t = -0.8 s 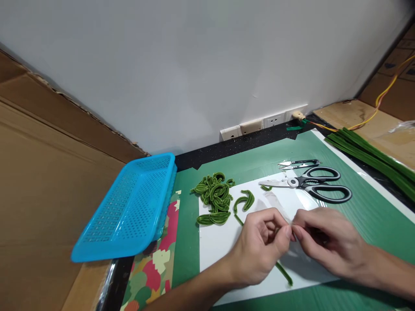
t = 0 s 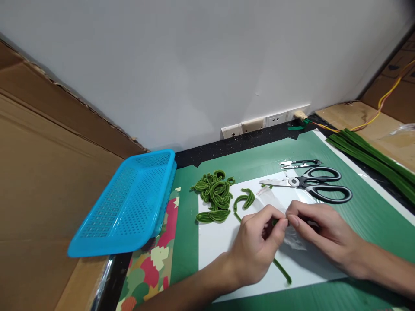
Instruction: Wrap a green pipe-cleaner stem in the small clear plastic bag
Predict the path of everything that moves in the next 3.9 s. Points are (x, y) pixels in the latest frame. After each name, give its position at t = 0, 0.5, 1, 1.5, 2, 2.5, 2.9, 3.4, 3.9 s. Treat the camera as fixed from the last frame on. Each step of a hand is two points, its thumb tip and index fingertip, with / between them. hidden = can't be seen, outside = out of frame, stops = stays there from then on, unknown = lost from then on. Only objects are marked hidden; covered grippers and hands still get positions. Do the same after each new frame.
small clear plastic zip bag: (281, 213) (282, 212) (282, 209) (285, 206) (284, 190) (282, 190) (305, 225) (304, 237) (296, 238)
small green pipe-cleaner piece: (274, 222) (279, 218) (283, 215) (277, 207) (284, 212) (278, 207) (276, 208) (283, 215) (280, 210)
left hand: (287, 224)/(284, 232) (289, 221)/(285, 232) (286, 218)/(283, 231) (278, 210)/(278, 223) (287, 215)/(288, 218) (277, 206)/(279, 210) (276, 206)/(275, 214) (285, 215)/(284, 222) (279, 208)/(277, 216)
right hand: (288, 217)/(297, 236) (286, 215)/(293, 234) (287, 213)/(288, 228) (300, 212)/(300, 222) (296, 188)/(293, 187) (297, 198)/(296, 205) (308, 194)/(311, 221) (283, 211)/(275, 203) (290, 203)/(277, 201)

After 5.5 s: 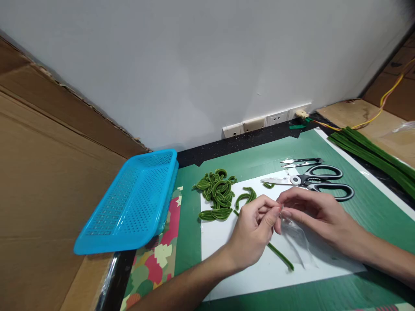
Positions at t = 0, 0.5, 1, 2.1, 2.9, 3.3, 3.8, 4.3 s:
small clear plastic zip bag: (296, 239) (298, 250) (297, 251) (285, 251) stops
left hand: (284, 208)/(282, 219) (285, 211)/(282, 224) (285, 213)/(279, 224) (289, 216)/(284, 228) stops
right hand: (281, 210)/(278, 211) (289, 214)/(288, 224) (291, 214)/(283, 218) (290, 221)/(294, 233) (292, 221)/(293, 232) (290, 221)/(293, 231) stops

